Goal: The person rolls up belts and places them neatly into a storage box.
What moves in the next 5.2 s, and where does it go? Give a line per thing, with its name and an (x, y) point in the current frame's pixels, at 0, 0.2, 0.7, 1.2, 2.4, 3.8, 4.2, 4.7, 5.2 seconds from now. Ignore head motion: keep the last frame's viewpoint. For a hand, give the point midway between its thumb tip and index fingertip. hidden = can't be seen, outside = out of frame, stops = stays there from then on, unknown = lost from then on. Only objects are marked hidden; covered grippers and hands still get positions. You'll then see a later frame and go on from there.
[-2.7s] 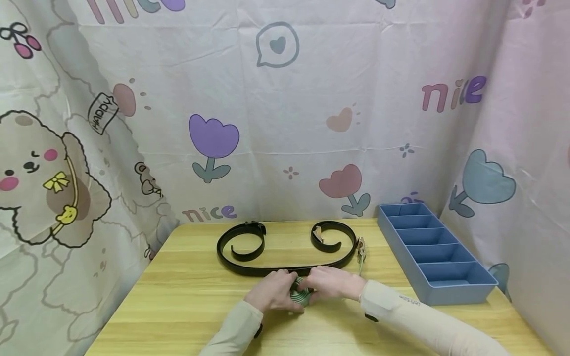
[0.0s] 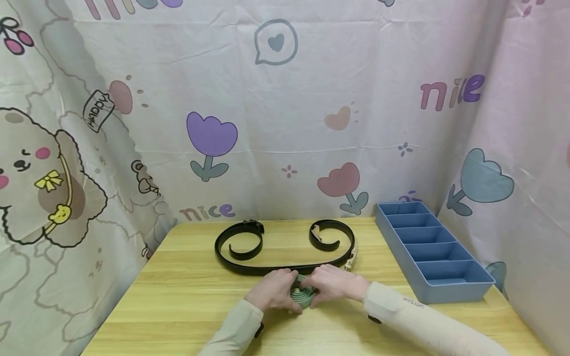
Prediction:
mint green belt: (302, 294) (303, 292) (304, 292) (303, 291) (307, 294) (307, 289) (306, 276) (312, 269) (316, 268)
left hand: (295, 303) (297, 304) (296, 304) (296, 305) (300, 303) (303, 290) (300, 275) (310, 268) (305, 271)
right hand: (301, 303) (301, 305) (301, 305) (301, 306) (301, 304) (314, 289) (312, 271) (307, 277) (311, 278)

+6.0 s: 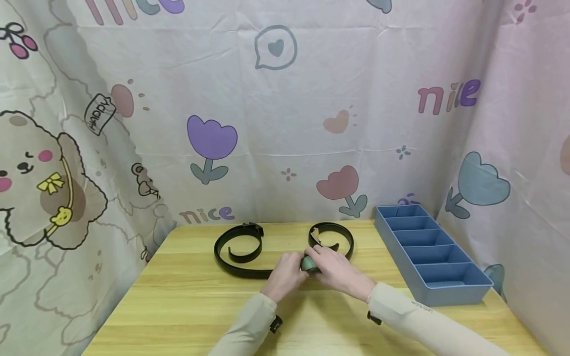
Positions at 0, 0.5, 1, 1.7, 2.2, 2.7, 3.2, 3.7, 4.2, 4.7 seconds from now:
mint green belt: (310, 264) (313, 263) (318, 259) (338, 251) (362, 244) (397, 227) (414, 233) (408, 239) (410, 241) hidden
left hand: (301, 274) (305, 261) (301, 255) (325, 249) (345, 263) (387, 287) (417, 296) (420, 303) (419, 302) (392, 292)
right hand: (303, 268) (305, 270) (304, 264) (325, 255) (351, 248) (382, 225) (399, 231) (396, 243) (399, 235) (381, 235)

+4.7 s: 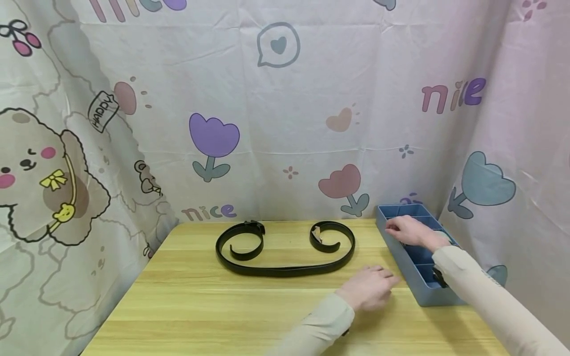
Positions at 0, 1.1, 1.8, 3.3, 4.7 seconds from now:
black belt with dark buckle: (277, 274) (292, 272) (291, 272) (292, 273) (272, 287)
left hand: (393, 291) (283, 267) (280, 272) (279, 278) (249, 292)
right hand: (382, 234) (326, 266) (349, 236) (353, 234) (380, 212)

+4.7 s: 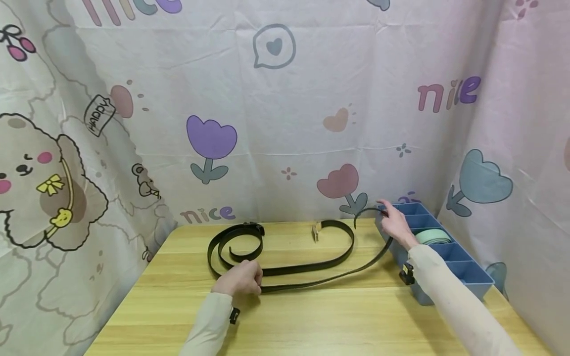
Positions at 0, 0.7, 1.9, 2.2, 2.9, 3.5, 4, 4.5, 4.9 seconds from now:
black belt with dark buckle: (270, 289) (284, 308) (243, 306) (244, 306) (240, 311) (240, 312) (236, 312) stops
left hand: (249, 294) (270, 312) (304, 324) (312, 329) (354, 300) (360, 297) (357, 296) stops
right hand: (378, 212) (370, 242) (355, 274) (355, 271) (360, 278) (365, 287) (361, 286) (359, 287) (358, 282)

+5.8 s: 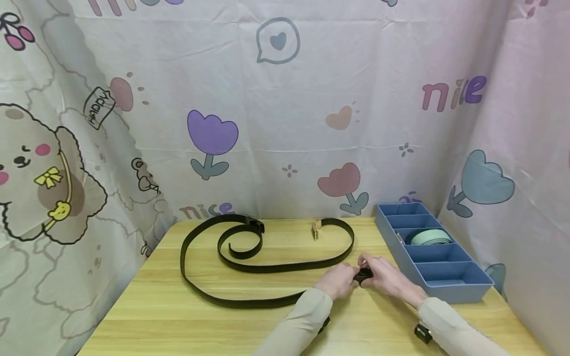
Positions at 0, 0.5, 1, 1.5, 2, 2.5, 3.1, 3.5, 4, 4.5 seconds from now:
black belt with dark buckle: (233, 304) (233, 302) (231, 302) (232, 302) (233, 298) (235, 294) (239, 292) stops
left hand: (354, 285) (354, 283) (354, 289) (353, 289) (351, 293) stops
right hand: (358, 279) (358, 285) (358, 290) (356, 289) (355, 292) (355, 297) (357, 297) (358, 296) (355, 297) (351, 297)

